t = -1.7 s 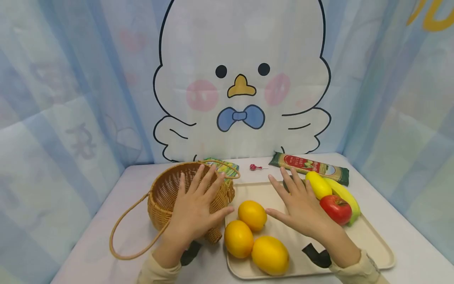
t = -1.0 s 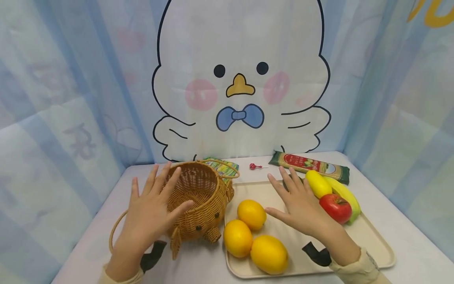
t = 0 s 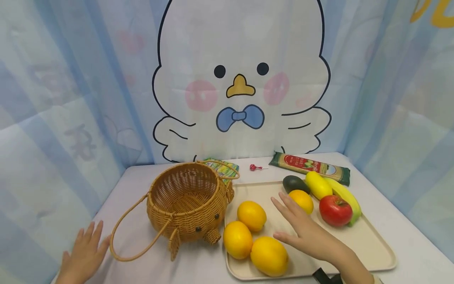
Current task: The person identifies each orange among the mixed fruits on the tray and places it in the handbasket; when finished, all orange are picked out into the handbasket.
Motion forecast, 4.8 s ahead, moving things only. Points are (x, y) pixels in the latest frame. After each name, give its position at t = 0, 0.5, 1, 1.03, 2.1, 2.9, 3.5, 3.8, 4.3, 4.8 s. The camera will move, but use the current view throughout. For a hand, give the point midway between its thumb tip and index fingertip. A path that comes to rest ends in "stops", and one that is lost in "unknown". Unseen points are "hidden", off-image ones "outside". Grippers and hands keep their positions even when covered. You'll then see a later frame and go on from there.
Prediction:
large yellow-orange orange: (270, 256) (270, 256) (270, 256) (270, 256) (268, 257) (267, 257) (268, 254) (271, 243) (274, 231) (272, 226)
left hand: (112, 225) (150, 206) (161, 201) stops
right hand: (272, 213) (271, 229) (270, 243) (269, 244) (264, 253) (263, 254) (264, 250) (267, 240) (270, 229) (267, 224)

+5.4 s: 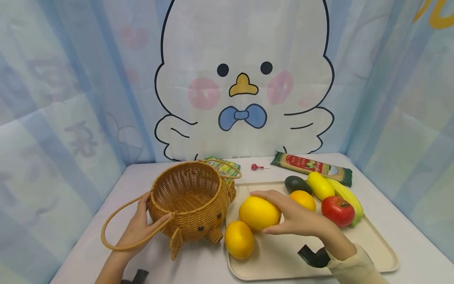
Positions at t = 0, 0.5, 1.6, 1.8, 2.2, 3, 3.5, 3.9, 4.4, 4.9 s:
large yellow-orange orange: (260, 214) (246, 200) (229, 186) (226, 184) (219, 180) (206, 169) (196, 167) (192, 166) (189, 165) (188, 164)
right hand: (256, 210) (242, 199) (225, 186) (222, 183) (215, 179) (203, 168) (193, 166) (188, 164) stops

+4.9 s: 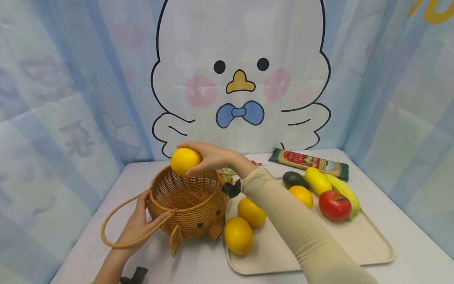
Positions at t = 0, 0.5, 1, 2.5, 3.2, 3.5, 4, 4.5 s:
large yellow-orange orange: (187, 162) (184, 161) (182, 160) (176, 164) (177, 171) (176, 173) (177, 178) (180, 180)
right hand: (184, 160) (181, 158) (179, 158) (173, 163) (175, 169) (176, 172) (176, 177) (179, 180)

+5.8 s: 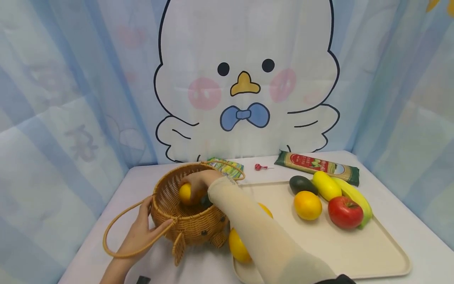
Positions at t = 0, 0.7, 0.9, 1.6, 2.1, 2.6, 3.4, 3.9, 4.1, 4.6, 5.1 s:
large yellow-orange orange: (188, 193) (192, 195) (193, 195) (196, 196) (196, 196) (198, 198) (204, 200) stops
right hand: (187, 193) (191, 194) (191, 195) (195, 196) (196, 194) (196, 194) (192, 197) (190, 195) (188, 193) (182, 184) (182, 180)

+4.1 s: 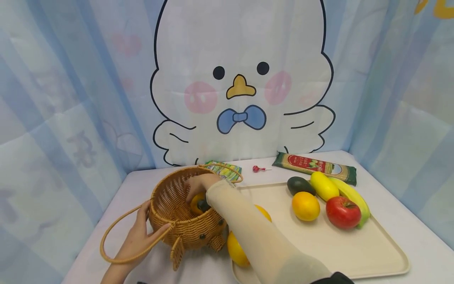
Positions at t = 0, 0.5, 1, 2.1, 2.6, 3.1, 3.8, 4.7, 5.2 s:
right hand: (186, 197) (180, 188) (179, 184) (179, 178) (182, 173) (196, 165) (213, 155) (243, 146) (247, 148)

